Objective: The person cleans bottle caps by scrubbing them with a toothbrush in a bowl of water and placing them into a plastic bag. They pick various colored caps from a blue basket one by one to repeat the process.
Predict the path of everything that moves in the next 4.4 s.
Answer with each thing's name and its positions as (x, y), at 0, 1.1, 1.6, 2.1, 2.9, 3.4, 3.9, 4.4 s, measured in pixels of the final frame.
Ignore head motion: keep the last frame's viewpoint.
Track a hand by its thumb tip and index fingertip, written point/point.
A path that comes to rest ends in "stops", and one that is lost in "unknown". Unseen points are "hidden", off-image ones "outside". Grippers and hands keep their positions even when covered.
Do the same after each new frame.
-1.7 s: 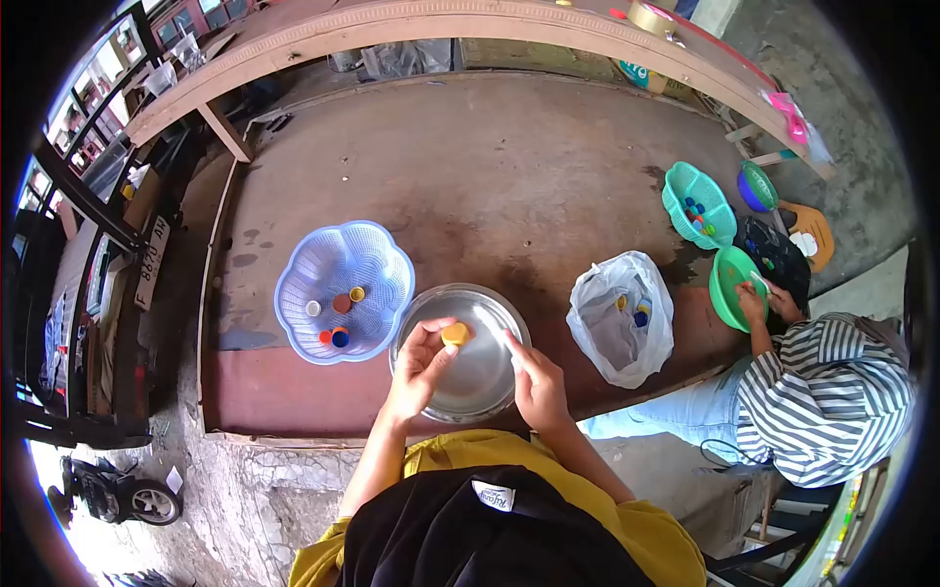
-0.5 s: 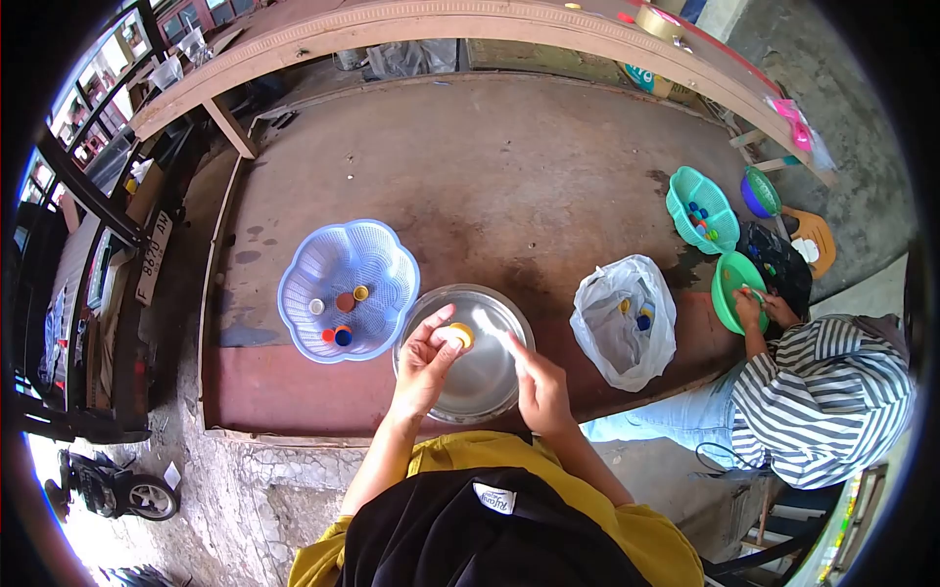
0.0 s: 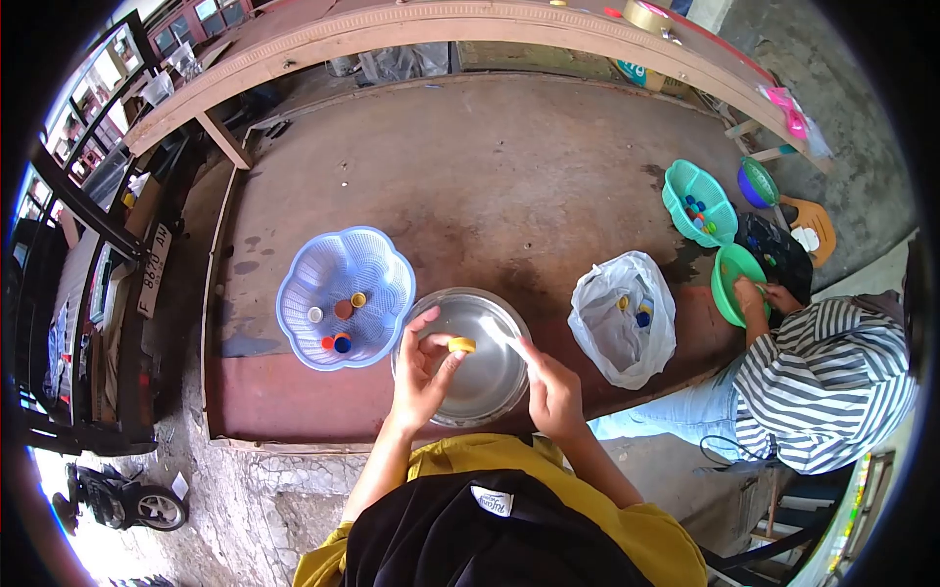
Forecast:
white and pink toothbrush: (513, 342) (511, 351) (518, 338) (509, 340) (492, 347) (483, 360) (483, 380) (487, 389)
left hand: (462, 358)/(435, 312) (464, 367)/(416, 303) (456, 363)/(407, 300) (454, 367)/(403, 294) (451, 363)/(400, 298) (458, 357)/(447, 319) (455, 370)/(449, 347) (466, 381)/(467, 364)
right hand: (529, 371)/(514, 338) (527, 374)/(508, 342) (538, 361)/(519, 332) (533, 368)/(509, 340) (515, 373)/(495, 340) (500, 384)/(487, 351) (500, 401)/(485, 371) (506, 412)/(491, 384)

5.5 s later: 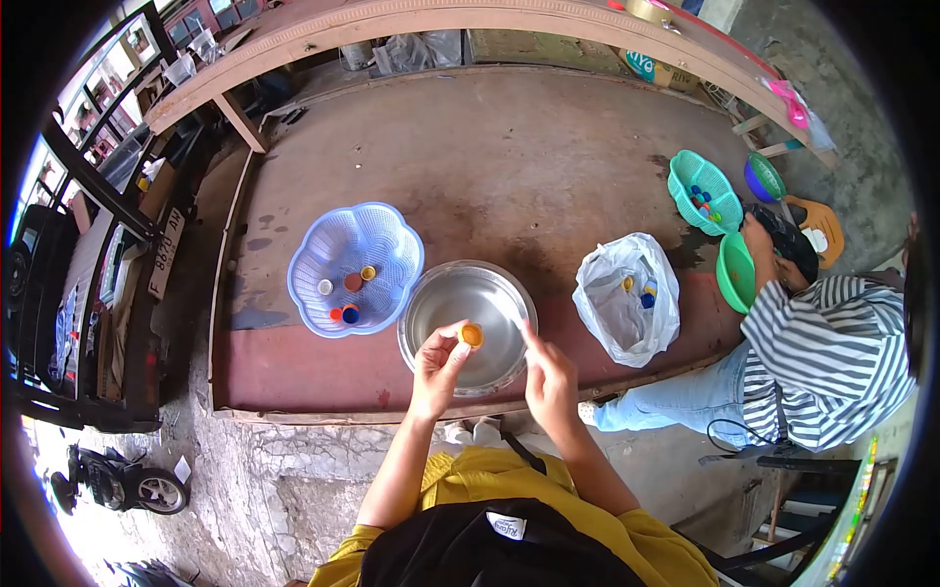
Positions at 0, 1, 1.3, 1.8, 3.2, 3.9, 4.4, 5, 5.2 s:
white and pink toothbrush: (524, 332) (474, 338) (443, 342) (427, 349) (630, 324) (642, 287) (621, 297) (475, 344) (472, 343)
orange-yellow bottle cap: (470, 335) (458, 330) (436, 328) (426, 325) (336, 298) stops
blue bottle cap: (648, 299) (648, 299) (648, 299) (648, 299) (648, 299) (645, 298) (602, 304) (474, 321) (472, 324)
left hand: (464, 345)/(467, 323) (440, 332)/(452, 320) (414, 327)/(434, 317) (406, 327)/(420, 316) (360, 312)/(320, 283) (355, 371)/(317, 343) (378, 354)/(348, 320) (342, 373)/(310, 343) (333, 376)/(303, 348)
right hand: (529, 359)/(525, 320) (484, 366)/(478, 341) (455, 367)/(446, 343) (434, 371)/(430, 347) (615, 338)/(624, 337) (644, 305)/(647, 293) (605, 312)/(610, 311) (483, 336)/(483, 334) (480, 338)/(480, 337)

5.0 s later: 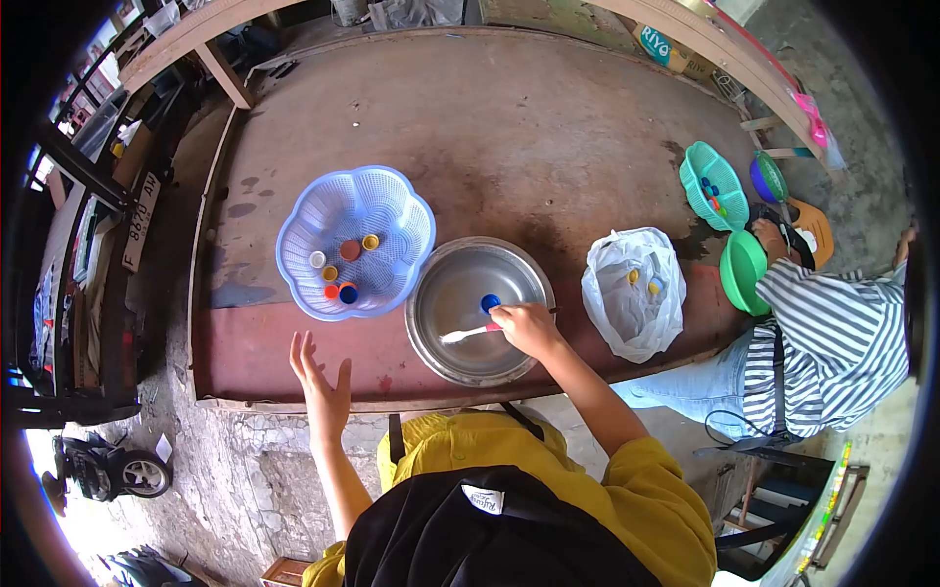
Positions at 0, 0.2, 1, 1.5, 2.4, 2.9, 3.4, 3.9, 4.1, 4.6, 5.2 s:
white and pink toothbrush: (489, 329) (485, 327) (533, 308) (545, 310) (542, 325) (533, 335) (495, 355) (507, 354) (534, 339) (538, 331) (503, 332)
blue bottle cap: (489, 304) (486, 307) (490, 313) (500, 316) (502, 321) (487, 320) (469, 328) (484, 332) (488, 333) (485, 327) (484, 326)
left hand: (345, 363)/(309, 331) (335, 366)/(299, 336) (467, 350)/(459, 307) (493, 335)/(489, 304) (497, 341)/(497, 311) (487, 337)/(482, 311) (469, 341)/(469, 315) (483, 345)/(484, 324) (484, 344)/(486, 328) (478, 329)/(485, 328) (463, 311)/(494, 332)
right hand: (499, 320)/(498, 318) (494, 322)/(494, 321) (506, 317)/(533, 322) (515, 327)/(531, 335) (521, 345)/(535, 327) (520, 348)/(526, 334) (504, 382)/(499, 350) (516, 377)/(513, 353) (529, 364)/(531, 336) (541, 354)/(543, 325) (515, 356)/(510, 327)

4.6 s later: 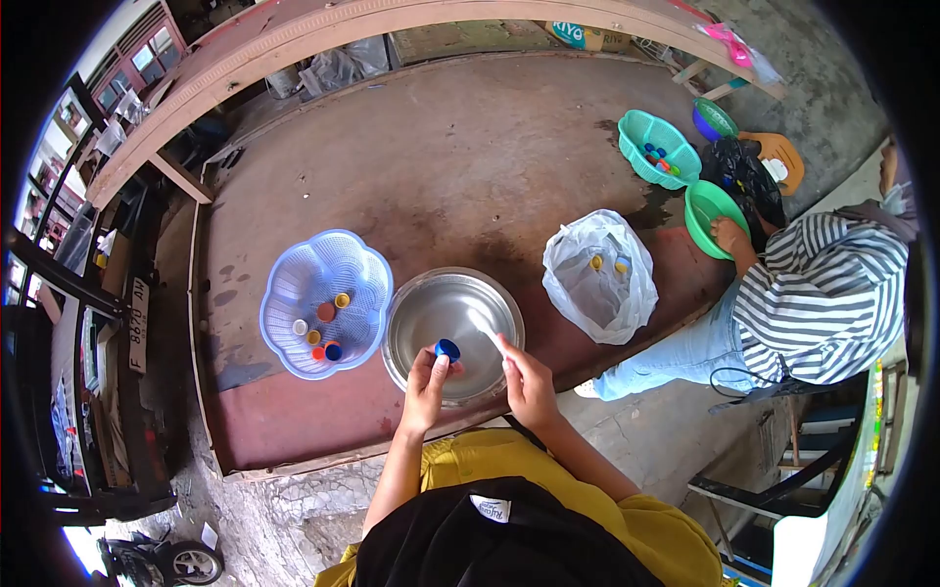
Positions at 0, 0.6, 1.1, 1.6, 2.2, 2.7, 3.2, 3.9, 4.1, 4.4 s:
white and pink toothbrush: (496, 342) (467, 351) (463, 356) (472, 360) (478, 325) (479, 331) (479, 320) (485, 345) (482, 342) (479, 354)
blue bottle cap: (446, 351) (450, 351) (440, 353) (443, 351) (443, 341) (426, 339) (441, 340) (435, 343) stops
left hand: (441, 355)/(450, 352) (427, 342)/(461, 354) (421, 344)/(455, 355) (426, 349)/(453, 360) (432, 346)/(444, 343) (418, 346)/(428, 335) (440, 347)/(438, 329) (439, 358)/(436, 336) (439, 359)/(430, 333) (441, 362)/(426, 336)
right hand: (506, 363)/(499, 335) (485, 370)/(472, 345) (487, 372)/(470, 352) (486, 373)/(472, 352) (493, 353)/(483, 326) (494, 354)/(484, 327) (495, 345)/(485, 315) (498, 371)/(486, 341) (499, 366)/(486, 334) (503, 370)/(484, 341)

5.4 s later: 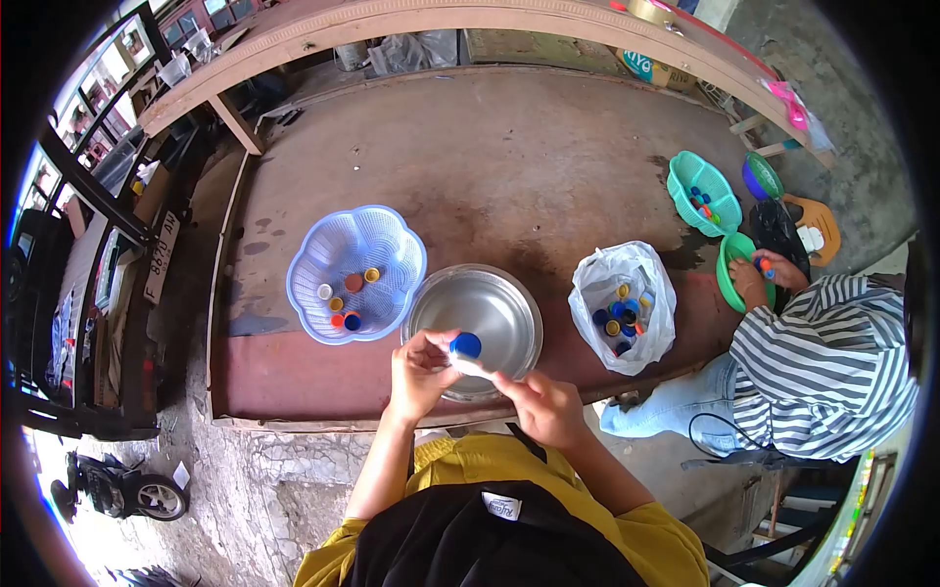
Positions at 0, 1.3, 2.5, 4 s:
white and pink toothbrush: (492, 377) (501, 336) (526, 313) (552, 334)
blue bottle cap: (466, 346) (459, 342) (433, 319) (335, 300)
yellow bottle cap: (645, 302) (645, 302) (645, 302) (503, 351)
left hand: (471, 366)/(457, 336) (465, 362)/(449, 325) (422, 322)/(437, 308) (502, 360)/(509, 330)
right hand: (518, 392)/(494, 373) (514, 361)/(504, 336) (528, 335)/(527, 313) (513, 351)/(539, 359)

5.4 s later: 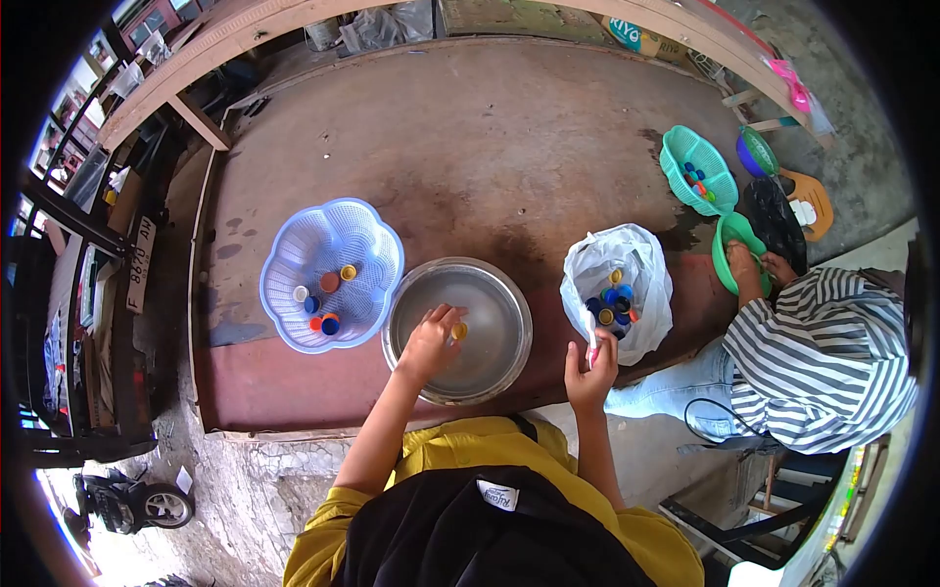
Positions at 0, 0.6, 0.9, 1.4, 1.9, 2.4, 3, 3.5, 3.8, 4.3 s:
white and pink toothbrush: (592, 343) (583, 366) (570, 370) (559, 348) (538, 344) (523, 338) (493, 366) (495, 371) (497, 359) (503, 355)
yellow bottle cap: (458, 332) (461, 332) (467, 340) (474, 329) (499, 341) (475, 359) (475, 360) (469, 358) (475, 365) (470, 358)
left hand: (456, 343)/(465, 313) (458, 345)/(460, 324) (468, 350)/(463, 323) (470, 341)/(445, 287) (493, 350)/(435, 305) (477, 363)/(420, 316) (479, 367)/(425, 315) (473, 364)/(409, 317) (477, 363)/(417, 316) (472, 359)/(427, 321)
right hand: (575, 344)/(588, 345) (566, 365)/(580, 374) (551, 371)/(566, 382) (542, 359)/(559, 359) (555, 365)/(545, 335) (538, 362)/(524, 333) (526, 381)/(500, 360) (519, 393)/(498, 370) (522, 381)/(500, 354) (517, 375)/(502, 353)

